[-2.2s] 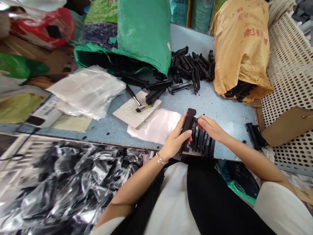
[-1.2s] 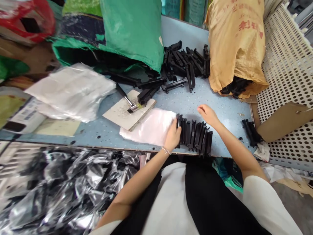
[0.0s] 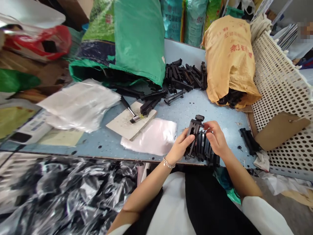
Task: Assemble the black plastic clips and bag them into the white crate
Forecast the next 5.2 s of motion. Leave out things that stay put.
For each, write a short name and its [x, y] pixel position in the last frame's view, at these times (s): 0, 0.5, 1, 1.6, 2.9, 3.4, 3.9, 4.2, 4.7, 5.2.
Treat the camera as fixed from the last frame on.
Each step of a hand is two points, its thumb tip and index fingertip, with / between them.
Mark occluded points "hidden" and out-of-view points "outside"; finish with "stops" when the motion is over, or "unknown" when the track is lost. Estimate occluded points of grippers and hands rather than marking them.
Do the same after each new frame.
black plastic clip: [188, 141] [188, 141] [188, 141] [188, 141] [188, 141] [188, 141] [185, 135] [183, 135] [176, 149] [173, 150]
black plastic clip: [194, 134] [177, 141] [183, 141] [180, 153] [172, 139] hidden hidden hidden hidden hidden
clear plastic bag: hidden hidden hidden [165, 146] [168, 137] hidden hidden hidden hidden hidden
left hand: [194, 135]/[196, 134] [178, 134]/[181, 138] [183, 135]/[185, 137] [170, 142]/[173, 144] [166, 157]/[176, 144] unknown
right hand: [206, 132]/[202, 126] [180, 159]/[182, 154] [207, 151]/[216, 141] [188, 161]/[187, 150] [179, 144]/[176, 154] [175, 168]/[169, 160] [190, 145]/[194, 135] [190, 143]/[192, 136] [188, 150]/[179, 155] [188, 149]/[176, 158]

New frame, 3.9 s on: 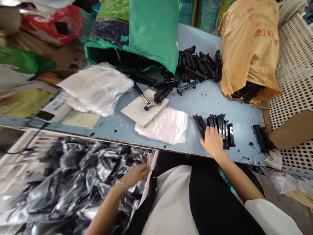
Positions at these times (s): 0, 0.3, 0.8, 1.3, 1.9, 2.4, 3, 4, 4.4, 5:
black plastic clip: [200, 126] [198, 126] [193, 139] [191, 139] [177, 133] hidden hidden hidden hidden hidden
black plastic clip: [211, 123] [211, 123] [211, 123] [211, 123] [211, 123] [210, 130] [195, 138] [171, 148] [130, 160] hidden
clear plastic bag: hidden hidden hidden hidden hidden hidden [179, 134] [171, 136] [154, 149] hidden
left hand: [159, 157]/[161, 155] [182, 130]/[181, 132] [173, 129]/[172, 130] [171, 130]/[175, 129] [182, 159]/[191, 147] [149, 173]/[145, 176] [178, 130]/[178, 132] [167, 153]/[174, 142] [155, 176]/[162, 165] [148, 162]/[147, 163]
right hand: [201, 137]/[205, 127] [202, 135]/[203, 128] [200, 141]/[191, 146] [201, 141]/[188, 148] [182, 154]/[181, 148] [210, 134]/[207, 125] [201, 146]/[202, 137] [187, 141]/[178, 153] [178, 172]/[171, 160] [219, 125]/[221, 121]

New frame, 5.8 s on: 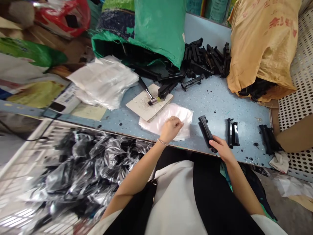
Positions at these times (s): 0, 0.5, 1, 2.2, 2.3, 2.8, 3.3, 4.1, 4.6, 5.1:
black plastic clip: [207, 133] [194, 136] [198, 131] hidden hidden hidden hidden hidden hidden hidden
black plastic clip: [233, 133] [233, 133] [233, 133] [233, 133] [233, 133] [233, 133] [233, 133] [233, 133] [233, 133] [245, 140]
clear plastic bag: hidden hidden hidden [220, 124] [219, 124] [213, 129] [197, 137] [200, 132] [205, 134] [221, 132]
left hand: [182, 124]/[180, 128] [170, 125]/[174, 125] [172, 131]/[178, 115] [140, 175]/[136, 177] [142, 178]/[135, 181] [207, 130]/[206, 130] [198, 126]/[192, 131] [198, 126]/[196, 129] [200, 130]/[191, 129] [204, 132]/[211, 125]
right hand: [207, 141]/[205, 139] [199, 136]/[189, 139] [202, 133]/[190, 136] [202, 134]/[199, 130] [204, 133]/[201, 131] [195, 147]/[192, 148] [206, 131]/[206, 136] [194, 143]/[193, 143] [215, 127]/[212, 131] [247, 147]/[238, 139]

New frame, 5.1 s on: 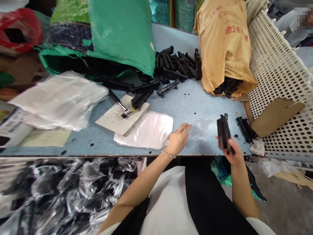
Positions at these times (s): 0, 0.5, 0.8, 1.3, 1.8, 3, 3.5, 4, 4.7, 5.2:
black plastic clip: [224, 133] [206, 133] [189, 135] [94, 191] hidden hidden hidden hidden hidden hidden
clear plastic bag: [202, 131] [206, 130] [189, 133] [95, 190] hidden hidden hidden hidden hidden hidden
black plastic clip: hidden hidden hidden hidden hidden [187, 125] [179, 114] [193, 134] [200, 137] [200, 137]
black plastic clip: hidden hidden hidden hidden hidden hidden hidden hidden [175, 106] [180, 122]
left hand: [187, 133]/[192, 126] [196, 148]/[207, 141] [191, 153]/[193, 140] [95, 199]/[99, 190] unknown
right hand: [226, 139]/[218, 134] [210, 137]/[204, 135] [194, 140]/[195, 144] [169, 151]/[169, 151] [172, 114]/[171, 113] [188, 139]/[189, 135] [186, 130]/[184, 133] [157, 107]/[155, 107] [171, 94]/[177, 96] [187, 111]/[186, 119]

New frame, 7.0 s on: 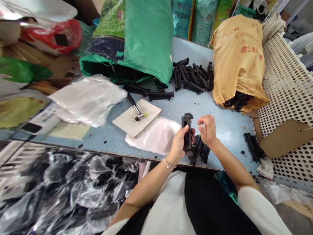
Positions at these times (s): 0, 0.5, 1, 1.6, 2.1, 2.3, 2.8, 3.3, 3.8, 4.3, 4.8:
black plastic clip: [187, 134] [191, 142] [193, 147] [193, 147] [193, 147] [193, 147] [193, 147] [193, 147] hidden hidden hidden
black plastic clip: hidden hidden [191, 99] [188, 133] [179, 141] [187, 148] [187, 149] [187, 149] hidden hidden hidden
black plastic clip: hidden hidden hidden hidden hidden hidden [192, 98] [185, 130] [184, 142] [183, 152] [206, 130]
right hand: [197, 128]/[195, 126] [193, 105]/[192, 108] [192, 102]/[191, 109] [193, 122]/[192, 129] [193, 116]/[190, 117] [198, 92]/[198, 88] [194, 101]/[195, 106] [193, 132]/[193, 134] [203, 129]/[199, 138] [210, 150]/[210, 136] [205, 147]/[204, 141]

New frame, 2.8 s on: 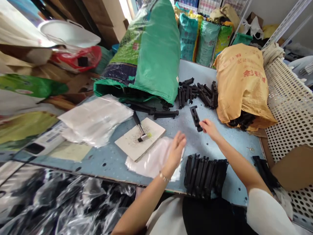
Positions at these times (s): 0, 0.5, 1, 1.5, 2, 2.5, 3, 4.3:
black plastic clip: [196, 118] [189, 158] [188, 171] [187, 182] [212, 156] [198, 150] [196, 150] outside
clear plastic bag: hidden hidden hidden hidden [180, 159] [179, 174] [178, 173] outside
left hand: [185, 140]/[184, 134] [193, 152]/[193, 149] unknown
right hand: [199, 122]/[200, 126] [199, 161]/[198, 160] [209, 157]/[205, 164] [217, 178]/[216, 161] [212, 177]/[210, 168] [200, 164]/[193, 163] [198, 165]/[191, 165] [173, 177]/[173, 165]

